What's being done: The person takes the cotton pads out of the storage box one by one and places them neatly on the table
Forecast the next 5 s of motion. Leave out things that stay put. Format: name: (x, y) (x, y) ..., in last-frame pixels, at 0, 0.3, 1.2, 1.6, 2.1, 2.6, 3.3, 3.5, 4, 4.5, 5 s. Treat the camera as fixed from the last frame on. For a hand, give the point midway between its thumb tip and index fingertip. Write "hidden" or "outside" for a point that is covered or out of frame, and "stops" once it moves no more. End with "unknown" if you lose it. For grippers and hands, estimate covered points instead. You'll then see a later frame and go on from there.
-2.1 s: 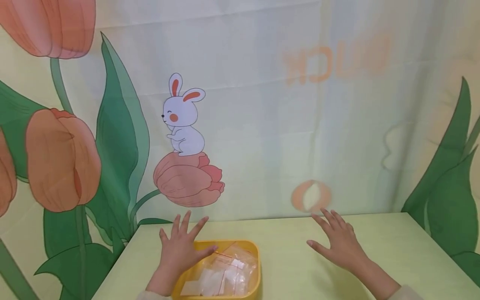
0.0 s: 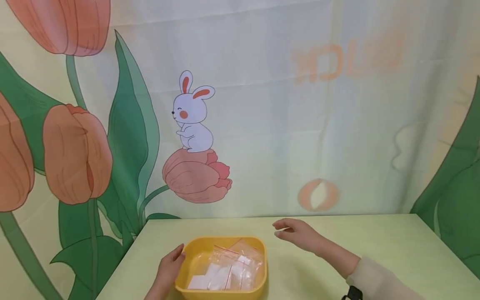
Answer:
clear zip bag with cotton pad: (212, 278) (212, 278) (212, 278) (212, 278) (212, 278) (212, 278) (212, 276) (212, 276) (215, 272) (221, 264) (235, 254)
right hand: (265, 221) (259, 220) (232, 224) (223, 227) (221, 234) (221, 247) (219, 254) (218, 252) (220, 247) (224, 239) (234, 229)

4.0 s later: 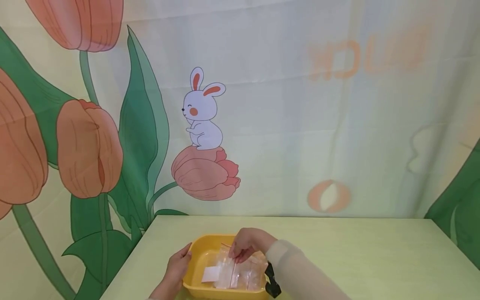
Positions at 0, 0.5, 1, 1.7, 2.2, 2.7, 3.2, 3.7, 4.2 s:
clear zip bag with cotton pad: (222, 270) (228, 262) (242, 253) (268, 240) (290, 243) (307, 251) (320, 258) (330, 264) (333, 272)
right hand: (227, 245) (231, 237) (241, 228) (265, 219) (286, 222) (301, 229) (311, 236) (324, 243) (332, 251)

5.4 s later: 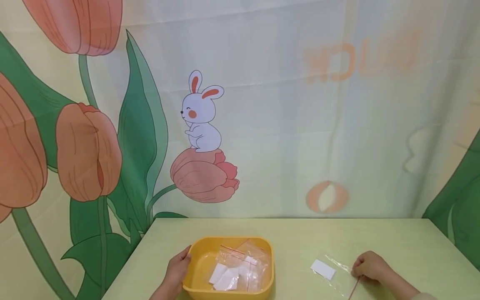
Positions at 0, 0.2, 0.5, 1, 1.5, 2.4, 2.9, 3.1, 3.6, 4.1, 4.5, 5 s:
clear zip bag with cotton pad: (253, 261) (253, 261) (253, 261) (253, 261) (253, 261) (253, 261) (253, 261) (253, 261) (253, 261) (252, 258) (252, 256) (251, 245)
right hand: (335, 258) (335, 257) (332, 246) (318, 226) (292, 219) (257, 220) (246, 225) (245, 230) (244, 237) unknown

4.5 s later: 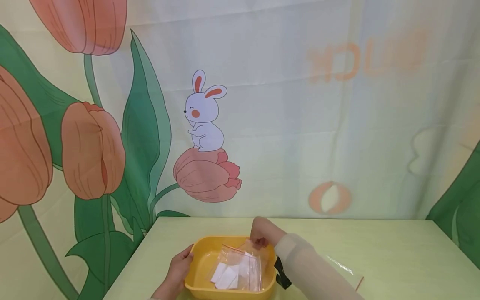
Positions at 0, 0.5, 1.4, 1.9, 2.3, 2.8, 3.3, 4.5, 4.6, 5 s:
clear zip bag with cotton pad: (253, 256) (253, 245) (257, 227) (267, 221) (288, 228) (307, 248) (321, 272) (341, 289) stops
right hand: (249, 235) (245, 225) (250, 206) (261, 201) (277, 207) (292, 225) (304, 245) (327, 259) (327, 260) (329, 263)

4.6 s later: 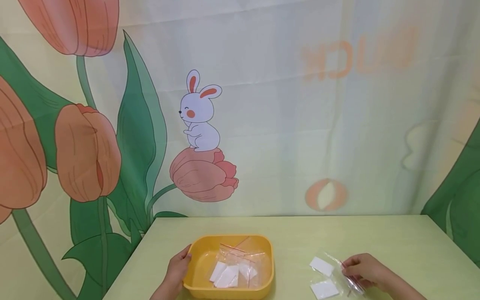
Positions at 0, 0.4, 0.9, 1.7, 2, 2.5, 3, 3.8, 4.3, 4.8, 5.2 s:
right hand: (324, 256) (326, 260) (328, 261) (321, 230) (307, 220) (279, 211) (262, 207) (240, 215) (234, 228) (235, 240) (235, 242)

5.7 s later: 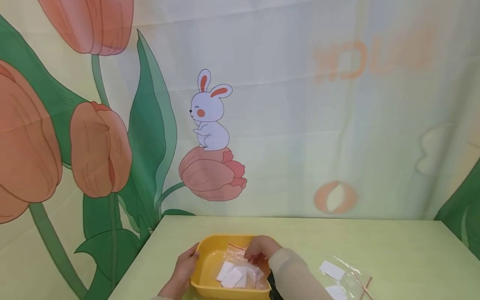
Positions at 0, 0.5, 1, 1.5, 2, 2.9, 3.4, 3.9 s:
clear zip bag with cotton pad: (245, 272) (242, 270) (243, 269) (242, 261) (241, 245) (261, 219) (291, 231) (319, 256)
right hand: (241, 249) (240, 243) (240, 243) (240, 237) (237, 225) (258, 208) (283, 220) (309, 237)

